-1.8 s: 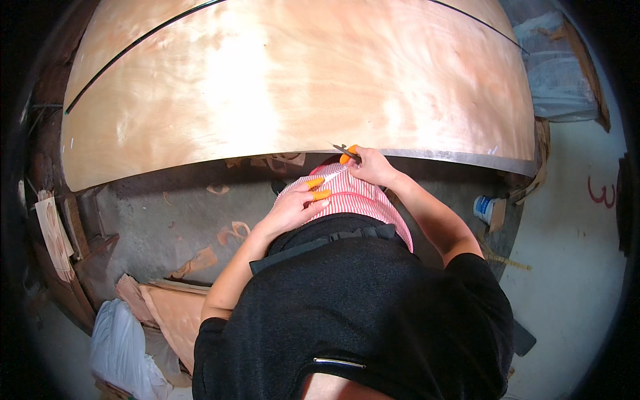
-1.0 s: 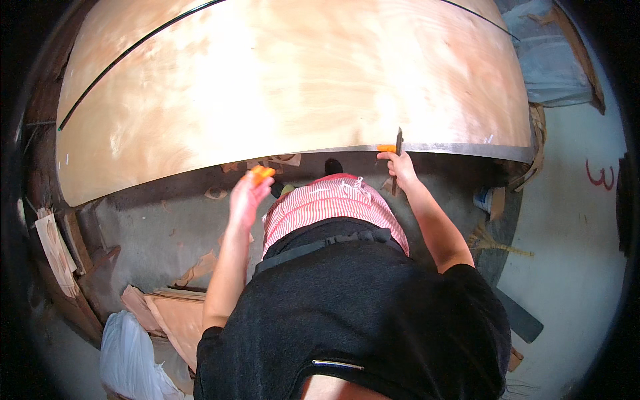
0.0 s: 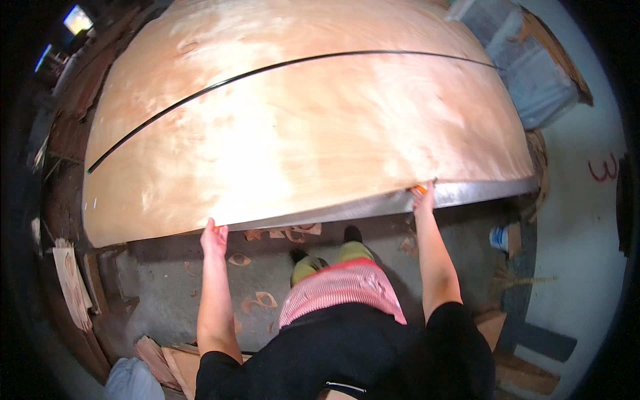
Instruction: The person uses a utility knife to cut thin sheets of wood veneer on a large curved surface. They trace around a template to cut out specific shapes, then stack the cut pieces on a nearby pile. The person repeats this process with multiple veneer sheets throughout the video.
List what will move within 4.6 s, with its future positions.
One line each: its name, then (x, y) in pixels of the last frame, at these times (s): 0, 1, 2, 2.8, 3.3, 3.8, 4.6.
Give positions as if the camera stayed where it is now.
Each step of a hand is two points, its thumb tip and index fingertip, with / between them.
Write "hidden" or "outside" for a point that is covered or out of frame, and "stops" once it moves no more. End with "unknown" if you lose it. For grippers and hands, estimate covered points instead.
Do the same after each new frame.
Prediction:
black utility knife: (430, 188) (431, 304) (301, 262) (240, 144) (241, 169) (206, 192) (146, 240)
large wood veneer sheet: (305, 125) (312, 230) (236, 161) (225, 148) (195, 144) stops
long black rod: (285, 63) (285, 63) (285, 63) (199, 157) (196, 153) (191, 91) (191, 91)
left hand: (209, 218)/(214, 217) (246, 322)/(251, 321) (195, 228)/(209, 228) (136, 160)/(148, 159) (152, 151)/(163, 152) (138, 218)/(146, 219) (113, 272)/(117, 270)
right hand: (431, 179)/(419, 183) (424, 300)/(424, 303) (302, 267)/(297, 263) (238, 140)/(240, 129) (246, 168)/(245, 149) (205, 197)/(208, 183) (146, 249)/(148, 242)

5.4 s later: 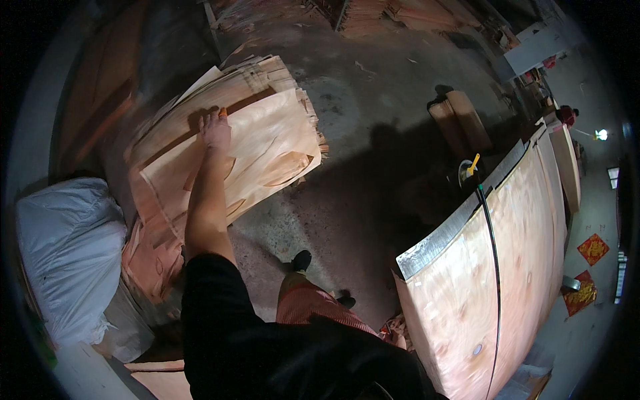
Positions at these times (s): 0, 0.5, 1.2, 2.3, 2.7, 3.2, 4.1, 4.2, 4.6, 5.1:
black utility knife: hidden hidden (359, 383) (476, 365) (475, 361) (468, 360) (466, 344) (465, 345) (460, 355) (475, 361)
small veneer sheet with cutouts: (240, 158) (270, 193) (465, 339) (510, 338) (491, 327) (486, 329) stops
left hand: (225, 120)/(222, 111) (253, 182)/(247, 177) (486, 323)/(486, 317) (516, 321)/(516, 316) (477, 316)/(473, 317) (475, 342)/(481, 337) (471, 336)/(479, 331) (471, 337)/(479, 331) (470, 342)/(480, 331) (470, 343)/(478, 330)
right hand: (385, 335)/(387, 330) (379, 341)/(378, 340) (356, 383)/(355, 381) (486, 363)/(484, 356) (477, 355)/(474, 356) (465, 359)/(461, 361) (461, 352)/(466, 343) (460, 353)/(466, 344) (461, 364)/(459, 360) (477, 363)/(476, 360)

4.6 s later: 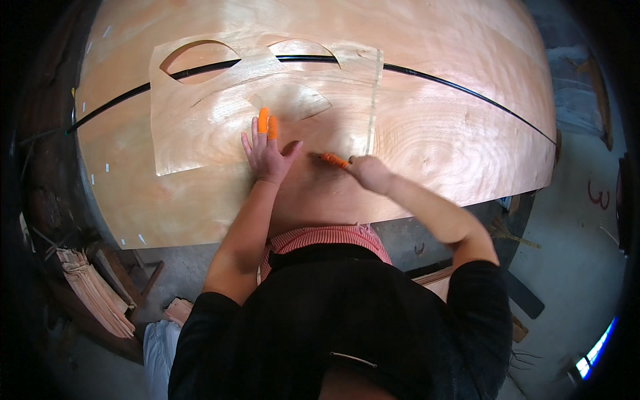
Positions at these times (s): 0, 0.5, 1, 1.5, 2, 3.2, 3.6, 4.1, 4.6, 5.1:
black utility knife: (335, 161) (391, 134) (316, 118) (355, 123) (368, 166) (396, 130) (407, 189) (386, 252) (350, 233) (348, 231)
small veneer sheet with cutouts: (265, 102) (265, 105) (261, 97) (265, 99) (262, 98) (264, 84) (267, 41) outside outside outside
left hand: (297, 142)/(274, 118) (299, 144)/(274, 119) (301, 142)/(274, 118) (310, 145)/(312, 127) (307, 145)/(313, 122) (244, 150)/(247, 128) (218, 21)/(212, 24) (270, 17)/outside (333, 257)/(335, 251) (329, 261)/(326, 253)
right hand: (355, 171)/(347, 166) (400, 133)/(395, 128) (333, 117)/(327, 114) (369, 133)/(372, 129) (369, 182)/(370, 176) (383, 129)/(385, 121) (399, 188)/(393, 184) (372, 261)/(374, 250) (345, 249)/(350, 243) (354, 239)/(354, 237)

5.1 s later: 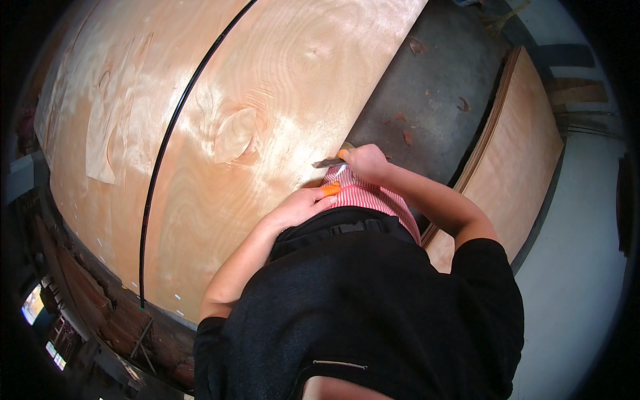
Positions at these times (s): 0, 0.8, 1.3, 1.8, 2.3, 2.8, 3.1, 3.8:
black utility knife: (338, 161) (298, 158) (293, 158) (288, 165) (266, 127) (301, 108) (324, 120) (298, 178)
white paper tape strip: hidden hidden hidden hidden (300, 150) (277, 128) (264, 146) (290, 194)
left hand: (334, 200)/(334, 196) (334, 201)/(336, 196) (334, 204)/(334, 200) (335, 209)/(340, 200) (302, 164)/(317, 166) (258, 142)/(266, 139) (252, 149)/(256, 143) (278, 194)/(275, 192)
right hand: (349, 161)/(349, 159) (301, 159)/(301, 156) (297, 158)/(298, 156) (292, 165)/(292, 163) (279, 128)/(276, 126) (298, 119)/(294, 108) (317, 136)/(311, 122) (301, 194)/(304, 191)

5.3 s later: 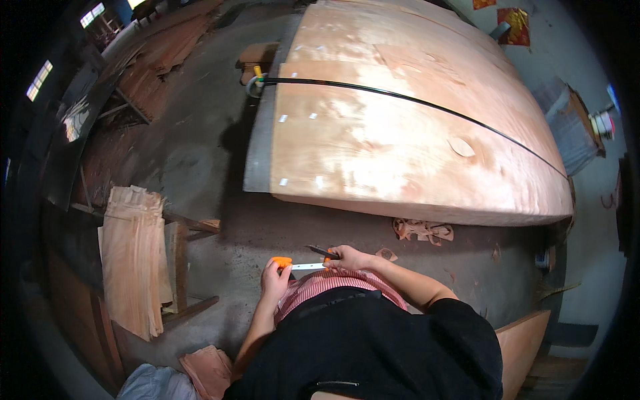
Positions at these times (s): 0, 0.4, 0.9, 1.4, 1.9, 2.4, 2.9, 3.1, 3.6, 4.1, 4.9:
black utility knife: (324, 253) (247, 237) (224, 152) (256, 92) (270, 101) (253, 110) (321, 226) (343, 256) (405, 243) (458, 215) (488, 168)
white paper tape strip: (307, 267) (235, 252) (224, 164) (248, 96) (262, 103) (244, 107) (309, 216) (332, 242) (394, 223) (450, 202) (480, 164)
left hand: (290, 268)/(287, 264) (221, 255)/(220, 252) (181, 187)/(184, 187) (218, 166)/(219, 168) (211, 147)/(212, 152) (230, 131)/(233, 137) (261, 198)/(263, 203) (288, 220)/(287, 229) (394, 214)/(394, 220) (444, 183)/(445, 182) (465, 175)/(464, 158)
right hand: (325, 265)/(328, 267) (247, 248)/(254, 247) (222, 162)/(224, 165) (249, 97)/(250, 99) (263, 106)/(268, 109) (244, 111)/(245, 114) (308, 218)/(312, 216) (330, 246)/(335, 244) (392, 238)/(395, 238) (451, 212)/(448, 214) (482, 169)/(479, 171)

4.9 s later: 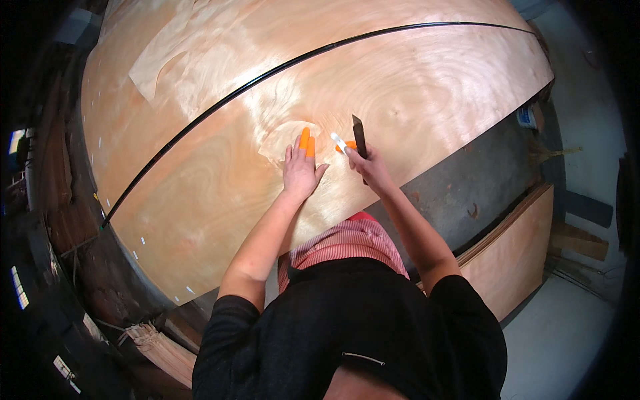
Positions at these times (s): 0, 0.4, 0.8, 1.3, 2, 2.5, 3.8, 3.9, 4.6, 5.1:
black utility knife: (360, 138) (343, 138) (346, 138) (321, 116) (299, 114) (316, 149) (271, 135) (270, 135) (284, 144) (348, 239)
white paper tape strip: (339, 142) (324, 139) (330, 139) (304, 126) (297, 123) (306, 157) (263, 148) (263, 149) (270, 152) (269, 151)
left hand: (326, 166)/(311, 140) (325, 164)/(315, 136) (327, 163)/(321, 138) (301, 166)/(286, 145) (287, 147)/(284, 144) (304, 181)/(299, 158) (265, 175)/(257, 157) (265, 174)/(257, 155) (276, 174)/(265, 150) (257, 181)/(245, 157)
right hand: (346, 152)/(345, 153) (335, 150)/(333, 153) (346, 148)/(348, 150) (317, 132)/(316, 136) (310, 122)/(316, 120) (314, 161)/(317, 155) (274, 148)/(279, 145) (274, 148)/(279, 145) (289, 156)/(302, 149) (345, 244)/(348, 244)

